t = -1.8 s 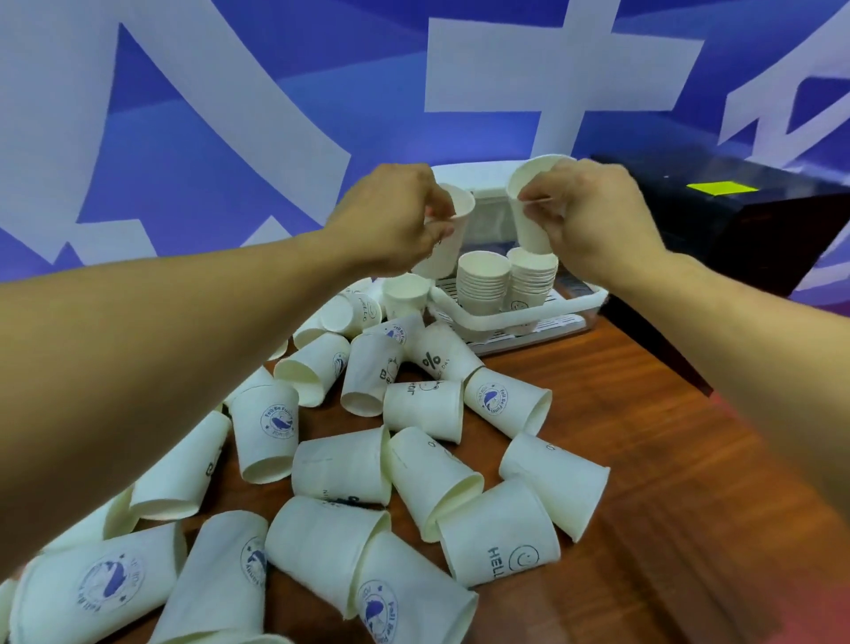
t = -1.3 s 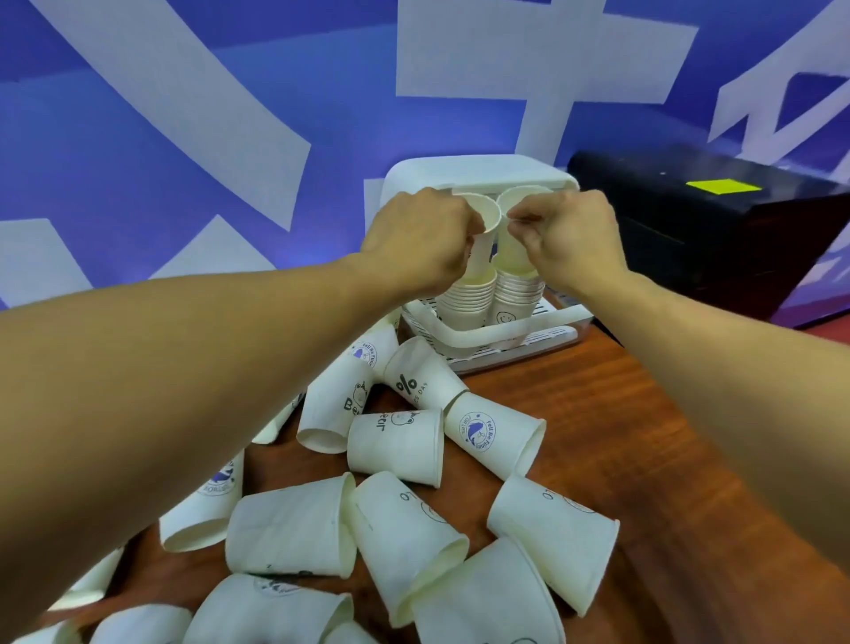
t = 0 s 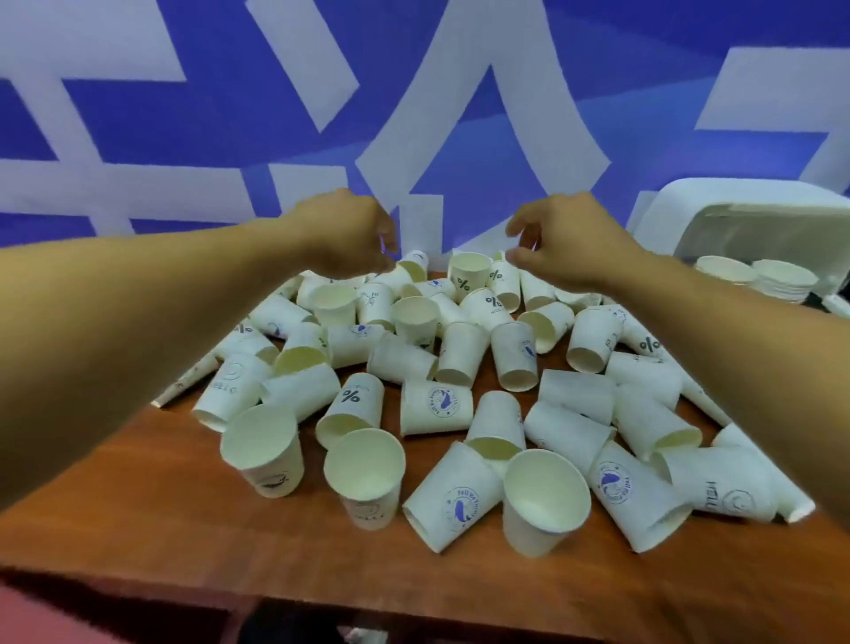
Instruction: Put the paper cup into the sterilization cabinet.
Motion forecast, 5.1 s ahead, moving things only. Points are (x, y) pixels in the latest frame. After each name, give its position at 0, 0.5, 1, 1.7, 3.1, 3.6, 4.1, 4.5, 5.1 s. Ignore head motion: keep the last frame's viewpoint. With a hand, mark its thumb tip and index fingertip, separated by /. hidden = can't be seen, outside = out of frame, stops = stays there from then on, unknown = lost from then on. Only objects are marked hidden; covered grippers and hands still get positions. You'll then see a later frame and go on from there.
paper cup with percent sign: (246, 343) (246, 343) (246, 343) (249, 288) (731, 233) (737, 235) (738, 248) (722, 265) (718, 266)
paper cup with HELLO smiley: (335, 307) (335, 307) (335, 307) (334, 274) (814, 230) (796, 238) (775, 263) (770, 273) (776, 272)
left hand: (396, 263)/(395, 250) (194, 301)/(199, 288) (222, 314)/(212, 310) (247, 275)/(246, 259) (744, 213)/(749, 211) (742, 224)/(755, 218) (743, 247)/(747, 240) (704, 255)/(727, 247) (658, 266)/(679, 240)
right hand: (506, 249)/(505, 233) (325, 277)/(330, 262) (308, 297)/(311, 285) (328, 262)/(333, 265) (829, 219)/(827, 207) (804, 226)/(807, 212) (777, 261)/(770, 263) (784, 278)/(773, 281) (735, 264)/(740, 244)

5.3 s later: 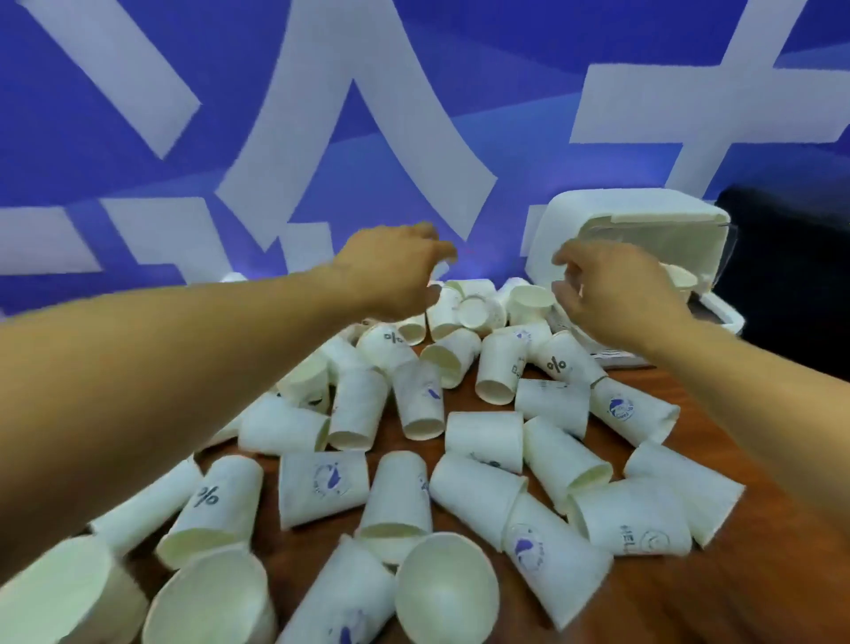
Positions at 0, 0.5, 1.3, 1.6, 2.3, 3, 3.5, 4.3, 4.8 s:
paper cup with blue whale logo: (102, 405) (102, 405) (166, 386) (189, 379) (448, 265) (627, 243) (628, 265) (609, 286) (609, 286)
paper cup with blue whale logo: (303, 378) (303, 378) (303, 378) (287, 364) (525, 253) (666, 250) (651, 281) (656, 294) (661, 308)
left hand: (441, 284)/(457, 252) (80, 386)/(103, 354) (181, 411)/(177, 409) (209, 408)/(190, 405) (443, 234)/(449, 229) (619, 225)/(623, 226) (608, 253)/(630, 252) (578, 296)/(588, 282) (377, 345)/(377, 327)
right hand: (553, 279)/(553, 259) (245, 358)/(256, 332) (256, 386)/(268, 363) (287, 373)/(289, 374) (546, 238)/(546, 236) (679, 241)/(684, 240) (661, 282)/(653, 288) (619, 287)/(614, 274) (480, 346)/(480, 332)

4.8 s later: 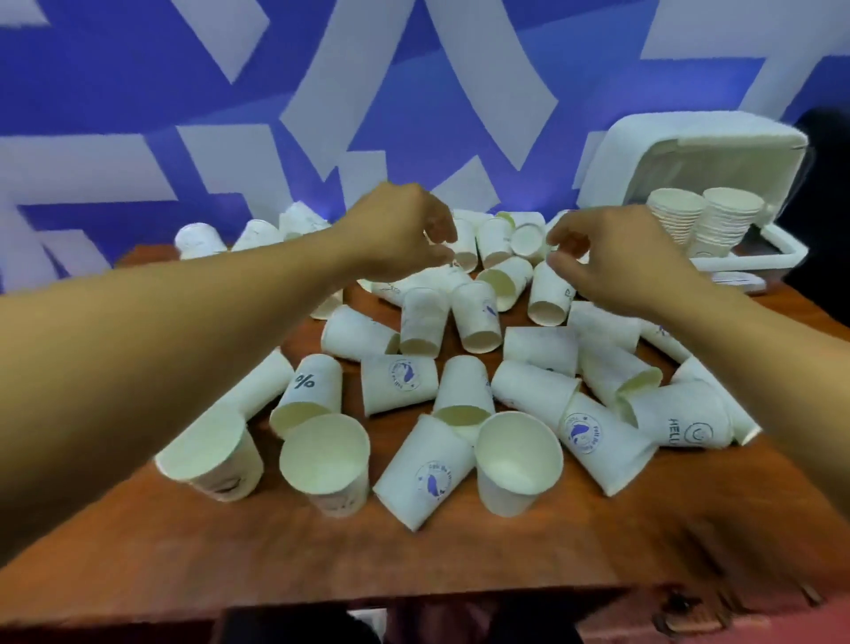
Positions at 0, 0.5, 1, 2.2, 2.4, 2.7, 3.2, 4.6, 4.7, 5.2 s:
paper cup with HELLO smiley: (327, 465) (327, 465) (315, 461) (713, 109) (704, 132) (695, 165) (676, 195) (560, 132) (560, 132) hidden
white paper cup: (518, 462) (518, 462) (506, 472) (794, 141) (761, 162) (737, 193) (715, 216) hidden hidden hidden
white paper cup: hidden hidden hidden hidden hidden hidden hidden (272, 223) (272, 223) (277, 244)
left hand: (455, 252)/(453, 237) (330, 476)/(328, 440) (321, 507)/(327, 485) (723, 114)/(721, 113) (711, 142)/(711, 140) (707, 176)/(699, 178) (687, 202)/(681, 211) (277, 209)/(263, 208) (271, 214)/(257, 216) (276, 232)/(260, 233)
right hand: (551, 254)/(550, 243) (464, 470)/(473, 439) (502, 516)/(509, 521) (810, 132)/(809, 131) (778, 153)/(775, 149) (746, 177)/(750, 186) (723, 200)/(724, 217) (330, 204)/(336, 212) (321, 206)/(324, 209) (303, 215)/(313, 212)

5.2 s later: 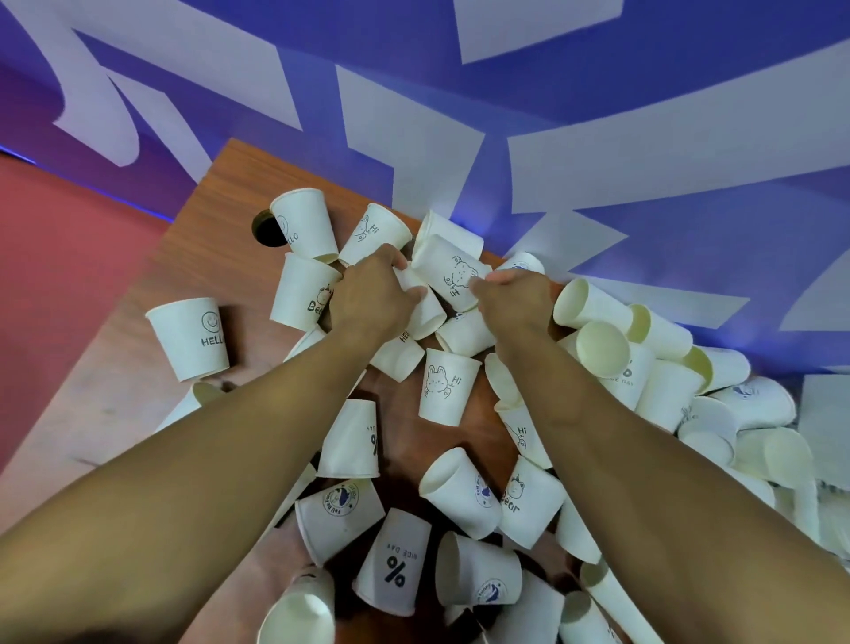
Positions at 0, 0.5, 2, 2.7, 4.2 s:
white paper cup: (418, 305) (436, 294) outside outside outside
paper cup with cartoon animal: (449, 272) (522, 264) outside outside outside
paper cup with HELLO smiley: (708, 430) (708, 430) (708, 430) (708, 430) (743, 459)
white paper cup: (774, 457) (774, 457) (774, 457) (774, 457) (822, 462)
left hand: (423, 286)/(402, 264) (430, 277)/(431, 265) outside outside (755, 428)/(740, 418)
right hand: (466, 273)/(482, 277) (539, 265)/(560, 256) outside outside (793, 486)/(791, 470)

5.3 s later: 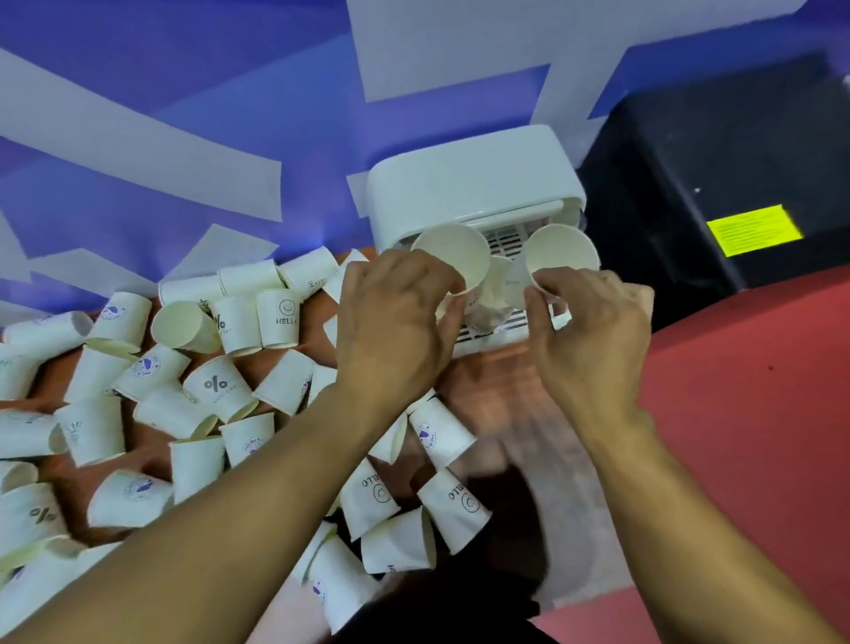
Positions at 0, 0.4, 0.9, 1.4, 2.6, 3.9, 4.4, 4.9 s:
paper cup with HELLO smiley: (452, 264) (442, 269) (433, 283) (429, 292) (437, 290) stops
white paper cup: (558, 260) (528, 246) (499, 269) (489, 276) (423, 335) stops
paper cup with blue whale logo: hidden hidden hidden hidden outside outside outside (126, 484)
paper cup with blue whale logo: (130, 499) (130, 499) (130, 499) (130, 499) (130, 499) (125, 511) (95, 483) (296, 420)
left hand: (462, 291)/(455, 288) (454, 303)/(450, 300) (449, 307)/(441, 319) (443, 314)/(438, 324) (203, 495)/(188, 462) outside outside (173, 491)/(170, 454)
right hand: (536, 289)/(534, 280) (511, 272)/(506, 266) (484, 289)/(485, 296) (477, 300)/(478, 307) (238, 439)/(234, 408) (90, 512)/(88, 495) (66, 510)/(79, 496) (301, 462)/(298, 457)

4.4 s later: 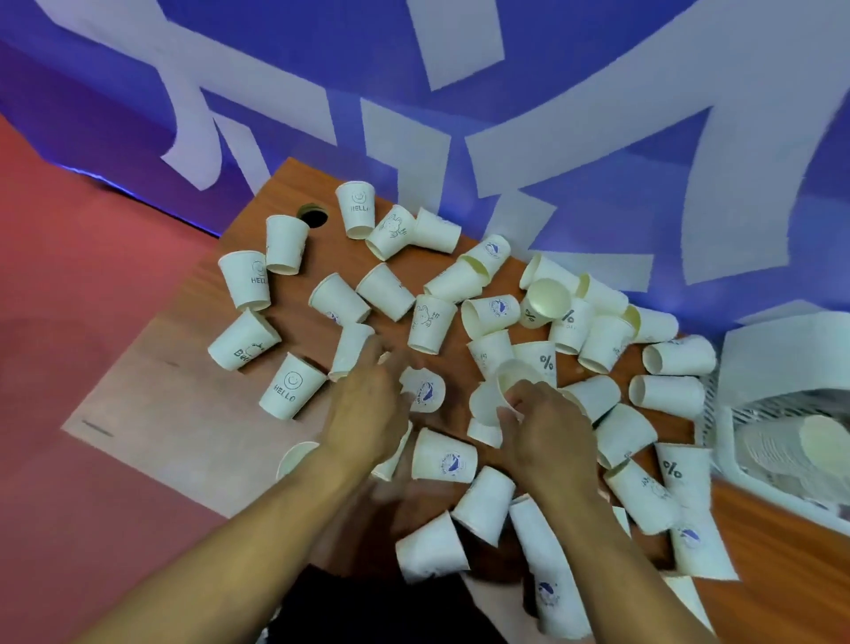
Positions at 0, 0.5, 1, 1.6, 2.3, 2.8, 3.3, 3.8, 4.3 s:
paper cup with blue whale logo: (418, 388) (683, 460) outside outside (827, 443) stops
paper cup with blue whale logo: (502, 393) (747, 489) outside outside outside outside stops
left hand: (408, 393)/(417, 364) (652, 474)/(683, 451) outside (844, 478)/outside (835, 472)/(827, 471) (847, 480)/(847, 455) (694, 584)/(685, 554) (575, 567)/(565, 541) (580, 577)/(546, 532)
right hand: (503, 404)/(507, 400) (762, 532)/(779, 532) outside outside outside/(846, 488) outside (741, 612)/(742, 596) outside/(616, 636) (567, 628)/(575, 636)

